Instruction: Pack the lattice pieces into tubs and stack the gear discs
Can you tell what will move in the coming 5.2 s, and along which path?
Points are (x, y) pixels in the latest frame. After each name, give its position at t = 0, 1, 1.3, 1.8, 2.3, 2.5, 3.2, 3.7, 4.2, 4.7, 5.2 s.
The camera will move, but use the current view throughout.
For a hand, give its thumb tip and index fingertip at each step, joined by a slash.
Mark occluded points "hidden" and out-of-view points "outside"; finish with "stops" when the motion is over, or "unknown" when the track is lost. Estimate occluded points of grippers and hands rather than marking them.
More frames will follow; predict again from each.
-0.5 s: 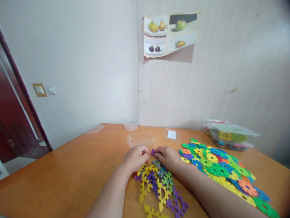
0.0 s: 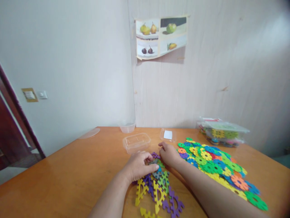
grey triangular lattice piece: (155, 160) (151, 156) (149, 154) (148, 151) (157, 151) (157, 152) (157, 152) (157, 152) (157, 152) hidden hidden
green triangular lattice piece: hidden (157, 163) (157, 163) (157, 163) (157, 163) (157, 163) (154, 157) (145, 146) (155, 143) (158, 152) (157, 151)
left hand: (157, 167)/(154, 164) (149, 160)/(149, 152) (146, 156)/(146, 149) (145, 151)/(143, 150) (143, 149)/(143, 152) (144, 151)/(144, 154) (150, 162)/(152, 159) (147, 149)/(145, 149) (146, 145)/(146, 148) (137, 145)/(136, 151) (139, 156)/(134, 160)
right hand: (162, 150)/(159, 146) (158, 152)/(152, 149) (155, 158)/(149, 154) (153, 156)/(152, 153) (164, 153)/(164, 153) (163, 156)/(163, 153) (162, 161)/(163, 162) (151, 153)/(151, 144) (161, 147)/(158, 146) (164, 154)/(164, 153) (162, 154)/(162, 152)

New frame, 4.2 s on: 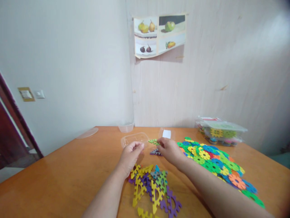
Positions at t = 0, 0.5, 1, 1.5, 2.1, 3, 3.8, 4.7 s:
green triangular lattice piece: (154, 142) (156, 151) (155, 151) (155, 151) (155, 151) (155, 151) hidden hidden
yellow triangular lattice piece: (147, 170) (147, 170) (147, 170) (146, 167) (140, 155) (156, 142) (154, 152) (154, 152)
purple triangular lattice piece: hidden hidden hidden hidden hidden (146, 178) (146, 178) (145, 172)
left hand: (144, 145)/(144, 148) (135, 145)/(134, 151) (137, 156)/(132, 160) (137, 157)/(134, 161) (144, 149)/(144, 145) (137, 145)/(135, 143) (137, 149)/(137, 149) (139, 149)/(138, 150)
right hand: (159, 147)/(157, 146) (162, 154)/(162, 152) (161, 153)/(160, 151) (155, 165)/(150, 166) (151, 149)/(149, 145) (162, 145)/(163, 147) (151, 170)/(149, 166) (154, 169)/(153, 170)

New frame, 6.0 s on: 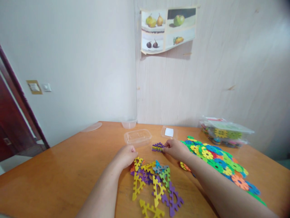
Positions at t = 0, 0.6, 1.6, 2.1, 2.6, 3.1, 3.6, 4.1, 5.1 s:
yellow triangular lattice piece: (138, 162) (138, 162) (147, 147) (161, 142) (158, 144) (158, 142) (159, 145) (159, 145) hidden
green triangular lattice piece: (165, 176) (165, 176) (165, 176) (165, 176) (165, 176) (165, 176) (165, 176) (162, 175) (160, 142)
right hand: (164, 149)/(167, 150) (143, 164)/(147, 163) (151, 151)/(155, 153) (166, 144)/(169, 147) (165, 147)/(167, 149) (164, 146)/(167, 149) (172, 171)/(164, 166) (170, 173)/(165, 168) (165, 145)/(169, 147)

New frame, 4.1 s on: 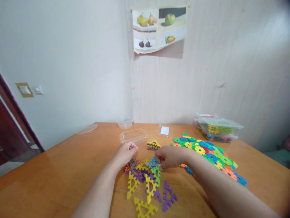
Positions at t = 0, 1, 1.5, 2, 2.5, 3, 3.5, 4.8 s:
green triangular lattice piece: (156, 173) (155, 140) (153, 144) (153, 143) (153, 143) hidden hidden hidden
grey triangular lattice piece: (152, 165) (152, 165) (152, 165) (151, 166) (151, 163) (142, 145) (149, 138) (152, 143)
left hand: (137, 148)/(136, 151) (138, 149)/(137, 153) (138, 149)/(137, 153) (140, 151)/(139, 153) (143, 151)/(142, 154) (146, 145)/(144, 148) (141, 141)/(140, 142) (142, 145)/(141, 147)
right hand: (164, 170)/(160, 166) (160, 143)/(164, 146) (160, 145)/(163, 146) (162, 169)/(160, 165) (160, 167)/(161, 165) (146, 150)/(148, 147) (156, 141)/(155, 142) (163, 159)/(162, 159)

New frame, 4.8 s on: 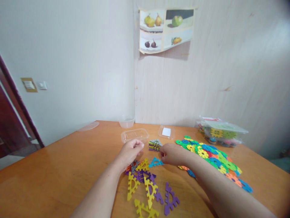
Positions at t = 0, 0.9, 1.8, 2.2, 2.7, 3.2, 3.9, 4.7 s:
blue triangular lattice piece: (156, 162) (149, 152) (146, 139) (157, 138) (155, 142) stops
yellow triangular lattice piece: (144, 165) (144, 165) (144, 165) (144, 165) (144, 165) (141, 165) (147, 165) (150, 168)
grey triangular lattice piece: (135, 165) (135, 165) (135, 165) (135, 165) (135, 165) (134, 163) (134, 160) (146, 155)
left hand: (145, 145)/(143, 147) (152, 156)/(154, 152) (145, 140)/(145, 142) (140, 139)/(138, 142) (137, 140)/(136, 144) (139, 154)/(140, 155) (136, 167)/(136, 160) (146, 151)/(145, 145)
right hand: (164, 161)/(163, 160) (156, 154)/(159, 155) (152, 145)/(155, 148) (162, 142)/(166, 145) (158, 150)/(156, 151) (149, 166)/(146, 166) (152, 163)/(152, 161) (151, 161)/(145, 154)

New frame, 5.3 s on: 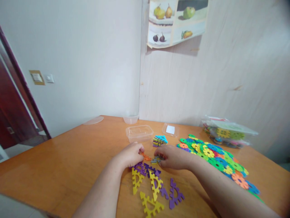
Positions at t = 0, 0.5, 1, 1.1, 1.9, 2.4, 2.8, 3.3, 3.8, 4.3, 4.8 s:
grey triangular lattice piece: (157, 159) (153, 156) (152, 155) (152, 155) hidden hidden hidden hidden hidden hidden hidden
orange triangular lattice piece: (145, 156) (143, 153) (142, 151) (141, 149) (155, 145) (156, 155) (153, 154) (153, 154) (153, 154) hidden hidden
yellow triangular lattice piece: (155, 184) (155, 184) (155, 184) (155, 184) (155, 184) (155, 184) (154, 184) (154, 180) (152, 168) (154, 153) (154, 154)
left hand: (140, 159)/(143, 155) (139, 155)/(140, 153) (138, 155)/(138, 154) (137, 153)/(137, 153) (153, 147)/(152, 147) (147, 146)/(148, 146) (146, 149)/(148, 147) (148, 148)/(149, 148) (147, 148)/(148, 148) (146, 151)/(148, 149) (148, 154)/(151, 151)
right hand: (163, 164)/(157, 161) (157, 159)/(155, 157) (156, 160)/(155, 158) (156, 160)/(155, 157) (157, 150)/(156, 146) (159, 158)/(157, 155) (161, 187)/(163, 177) (158, 175)/(159, 175) (160, 173)/(158, 166) (156, 156)/(157, 151) (162, 157)/(157, 149)

